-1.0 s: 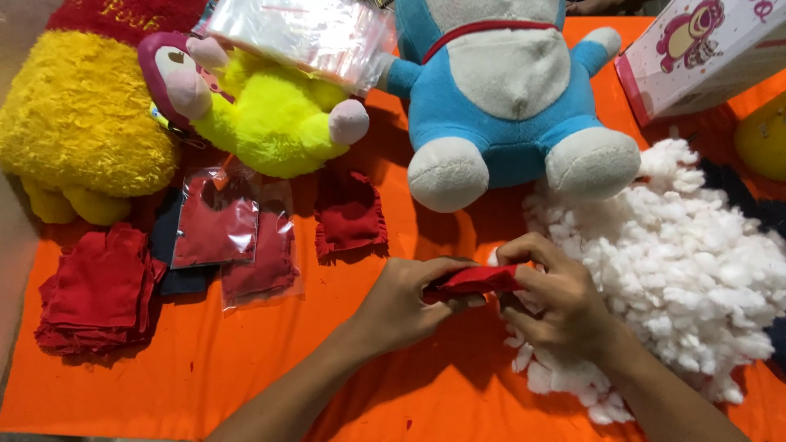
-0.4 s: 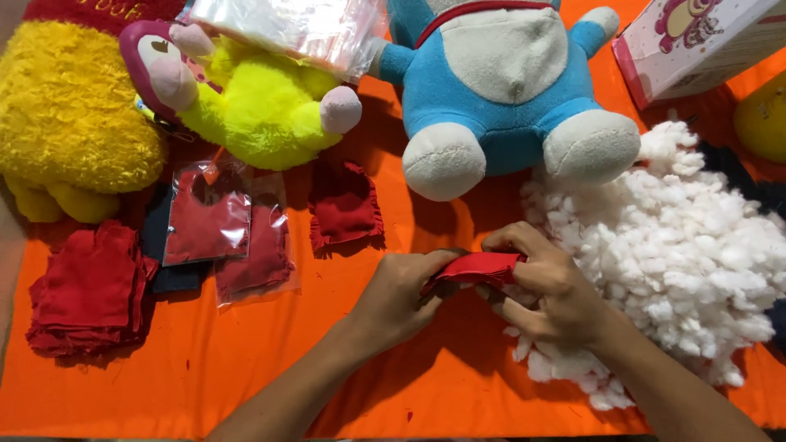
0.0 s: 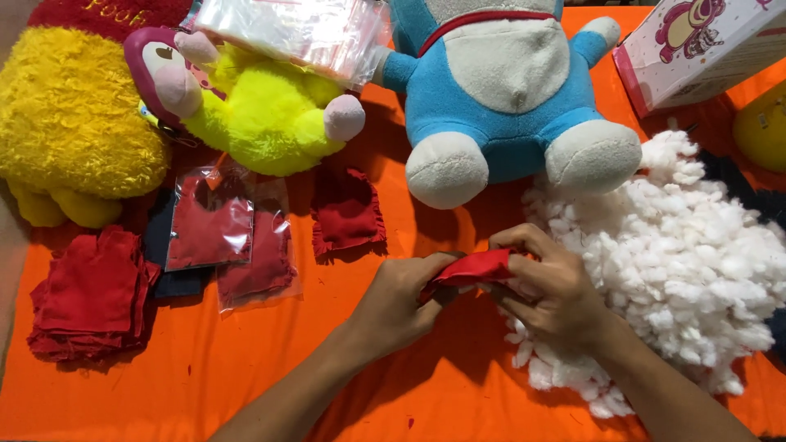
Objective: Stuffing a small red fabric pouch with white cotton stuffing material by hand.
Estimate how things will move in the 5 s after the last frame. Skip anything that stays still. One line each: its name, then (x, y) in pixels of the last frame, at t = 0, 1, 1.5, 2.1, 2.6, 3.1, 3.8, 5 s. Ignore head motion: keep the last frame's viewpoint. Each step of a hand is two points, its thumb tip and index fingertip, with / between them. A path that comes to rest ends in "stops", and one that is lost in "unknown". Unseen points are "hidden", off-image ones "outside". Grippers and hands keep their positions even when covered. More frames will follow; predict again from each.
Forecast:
small red fabric pouch: (469, 270) (466, 266) (465, 261) (464, 260) (468, 263) (470, 268) (464, 274) (476, 289)
left hand: (460, 283)/(469, 267) (455, 287)/(465, 265) (467, 276)/(462, 259) (466, 273)/(454, 269) (463, 276)/(459, 274) (458, 282)/(458, 282) (461, 289)/(481, 257) (469, 298)/(476, 273)
right hand: (484, 286)/(490, 277) (539, 262)/(533, 242) (495, 268)/(505, 274) (501, 252)/(489, 249) (510, 237)/(503, 214) (515, 240)/(512, 230) (511, 261)/(506, 257) (495, 314)/(501, 303)

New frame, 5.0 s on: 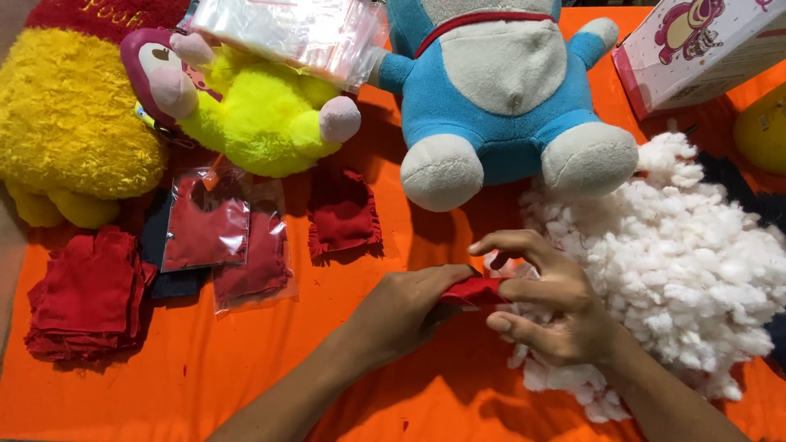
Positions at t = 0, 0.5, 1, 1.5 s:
right hand: (490, 318)/(496, 307) (499, 309)/(490, 297) (470, 319)/(456, 295) (503, 296)/(497, 289)

